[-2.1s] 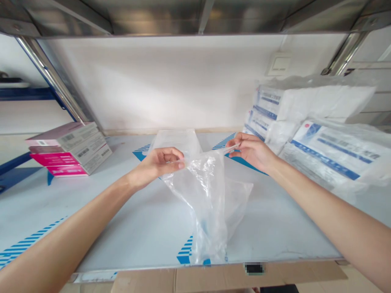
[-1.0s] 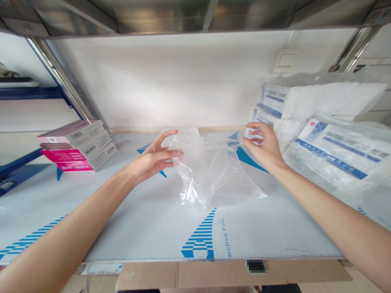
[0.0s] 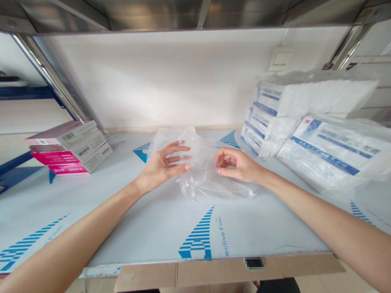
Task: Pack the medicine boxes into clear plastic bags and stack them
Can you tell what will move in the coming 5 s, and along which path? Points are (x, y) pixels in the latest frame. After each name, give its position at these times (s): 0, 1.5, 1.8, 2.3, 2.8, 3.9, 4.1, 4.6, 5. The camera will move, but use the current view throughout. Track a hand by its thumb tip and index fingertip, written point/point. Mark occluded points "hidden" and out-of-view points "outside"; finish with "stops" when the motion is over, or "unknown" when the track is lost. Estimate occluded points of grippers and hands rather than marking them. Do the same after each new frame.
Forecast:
clear plastic bag: (208, 171) (201, 152) (201, 157) (199, 154) (190, 150) (198, 165) (200, 167) (201, 163) (191, 151)
left hand: (193, 167)/(191, 152) (178, 148)/(171, 145) (180, 158)/(175, 153) (173, 155)/(176, 151) (159, 148)/(160, 138) (174, 147)/(164, 137) (179, 154)/(173, 146) (183, 159)/(180, 139) (172, 144)/(168, 144)
right hand: (215, 173)/(219, 166) (223, 148)/(227, 147) (220, 152)/(224, 151) (222, 149)/(228, 148) (225, 165)/(235, 159) (229, 144)/(231, 128) (221, 152)/(228, 128) (228, 142)/(231, 124) (225, 135)/(223, 123)

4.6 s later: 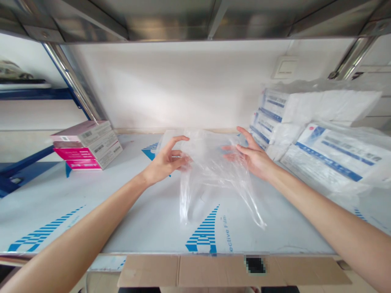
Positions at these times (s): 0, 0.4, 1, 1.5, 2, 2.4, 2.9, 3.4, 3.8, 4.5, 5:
clear plastic bag: (209, 163) (201, 153) (204, 150) (187, 129) (181, 140) (179, 143) (181, 143) (186, 144) stops
clear plastic bag: (341, 152) (341, 152) (341, 152) (341, 152) (341, 152) (341, 152) (341, 152) (341, 152) (341, 152) (341, 155) (246, 185)
bunch of white and blue medicine boxes: (336, 152) (336, 152) (336, 152) (336, 152) (336, 152) (336, 152) (336, 152) (336, 152) (336, 152) (347, 153) (254, 187)
left hand: (191, 159)/(188, 141) (181, 145)/(177, 144) (185, 154)/(183, 143) (175, 122)/(171, 116) (168, 133)/(166, 130) (179, 141)/(175, 133) (178, 142)/(172, 136) (175, 131)/(178, 129) (242, 155)/(246, 150) (290, 188)/(291, 177) (202, 148)/(204, 144)
right hand: (234, 145)/(236, 128) (231, 138)/(229, 127) (232, 148)/(240, 122) (207, 124)/(206, 122) (196, 132)/(197, 124) (178, 143)/(185, 134) (180, 144)/(186, 136) (199, 131)/(196, 129) (242, 159)/(236, 163) (346, 147)/(364, 125) (274, 196)/(248, 159)

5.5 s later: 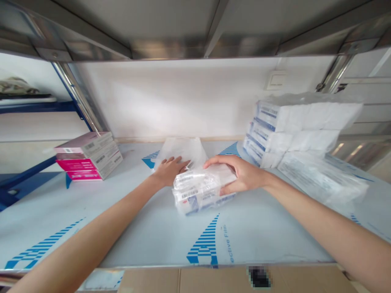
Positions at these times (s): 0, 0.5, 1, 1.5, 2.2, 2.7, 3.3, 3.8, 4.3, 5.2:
clear plastic bag: (203, 190) (208, 190) (210, 187) (207, 186) (225, 187) (210, 189) (210, 193) (214, 186) (216, 188) (218, 182)
bunch of white and blue medicine boxes: (205, 190) (209, 190) (212, 189) (211, 188) (211, 188) (211, 188) (210, 183) (214, 168) (224, 158) (207, 133)
left hand: (185, 173)/(190, 162) (205, 180)/(211, 172) (206, 187)/(207, 177) (191, 166)/(171, 178) (206, 205)/(201, 216) (194, 195)/(202, 188) (200, 196)/(201, 169) (202, 182)/(198, 138) (198, 177)/(193, 152) (169, 157)/(175, 158)
right hand: (219, 197)/(205, 170) (221, 183)/(212, 162) (220, 193)/(217, 183) (243, 187)/(228, 170) (240, 178)/(247, 180) (228, 188)/(227, 195) (219, 202)/(214, 177) (217, 181)/(217, 159) (229, 158)/(227, 148) (212, 118)/(207, 113)

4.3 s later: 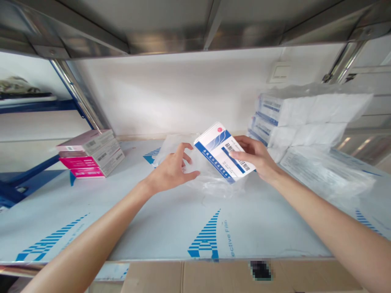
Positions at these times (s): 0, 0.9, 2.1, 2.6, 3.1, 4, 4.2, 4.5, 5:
clear plastic bag: (217, 184) (218, 178) (218, 178) (218, 178) (218, 178) (239, 210) (230, 209) (234, 189) (219, 183)
bunch of white and blue medicine boxes: (224, 153) (208, 128) (107, 164) (111, 159) (109, 155) (121, 154) stops
left hand: (198, 173)/(193, 148) (168, 153)/(175, 155) (111, 170)/(94, 182) (114, 163)/(99, 173) (111, 162)/(98, 180) (204, 150)/(199, 163) (200, 163)/(203, 169) (202, 178)/(198, 177) (190, 165)/(176, 168)
right hand: (229, 154)/(227, 144) (211, 112)/(206, 107) (110, 153)/(119, 145) (116, 146)/(121, 140) (115, 136)/(129, 130) (208, 161)/(204, 153) (218, 148)/(222, 150) (230, 141)/(236, 143) (244, 144)/(245, 143)

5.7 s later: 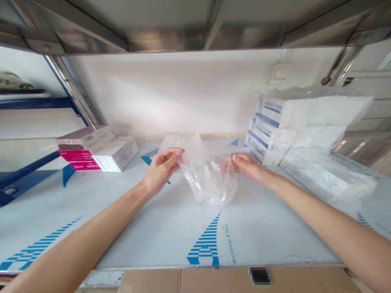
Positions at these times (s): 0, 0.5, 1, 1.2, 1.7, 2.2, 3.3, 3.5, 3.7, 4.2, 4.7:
clear plastic bag: (208, 173) (210, 160) (210, 165) (209, 161) (211, 152) (209, 152) (212, 182) (213, 191) (214, 183) (212, 171) (212, 161)
left hand: (183, 152)/(183, 153) (202, 181)/(192, 144) (192, 164)/(186, 165) (187, 161)/(181, 159) (181, 159)/(174, 156) (175, 156)/(175, 146) (187, 161)/(184, 141) (189, 163)/(185, 140) (189, 160)/(184, 145) (184, 154)/(176, 150) (189, 167)/(190, 149)
right hand: (232, 155)/(227, 170) (219, 167)/(218, 165) (224, 171)/(231, 168) (227, 169)/(226, 155) (250, 145)/(266, 144) (266, 142)/(265, 155) (225, 164)/(224, 147) (225, 166)/(220, 157) (228, 158)/(229, 157) (234, 150)/(236, 134) (233, 155)/(231, 135)

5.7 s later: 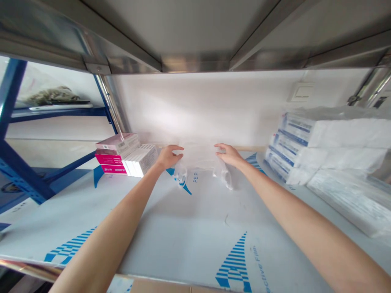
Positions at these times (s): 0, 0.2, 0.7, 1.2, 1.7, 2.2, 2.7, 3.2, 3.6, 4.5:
clear bag of white medicine boxes: (351, 200) (351, 200) (351, 200) (351, 200) (351, 200) (351, 200) (307, 205) (223, 206) (229, 206) (230, 207)
left hand: (183, 155)/(184, 151) (185, 146)/(188, 145) (201, 163)/(195, 151) (203, 166)/(194, 155) (228, 156)/(228, 156) (303, 220)/(307, 201) (306, 227)/(312, 196) (225, 213)/(245, 187) (233, 221)/(243, 201) (224, 208)/(232, 211)
right hand: (218, 154)/(214, 147) (212, 144)/(209, 140) (198, 160)/(201, 151) (200, 164)/(203, 155) (224, 172)/(219, 157) (333, 193)/(322, 179) (363, 217)/(343, 183) (262, 220)/(241, 187) (252, 202)/(240, 183) (272, 212)/(263, 207)

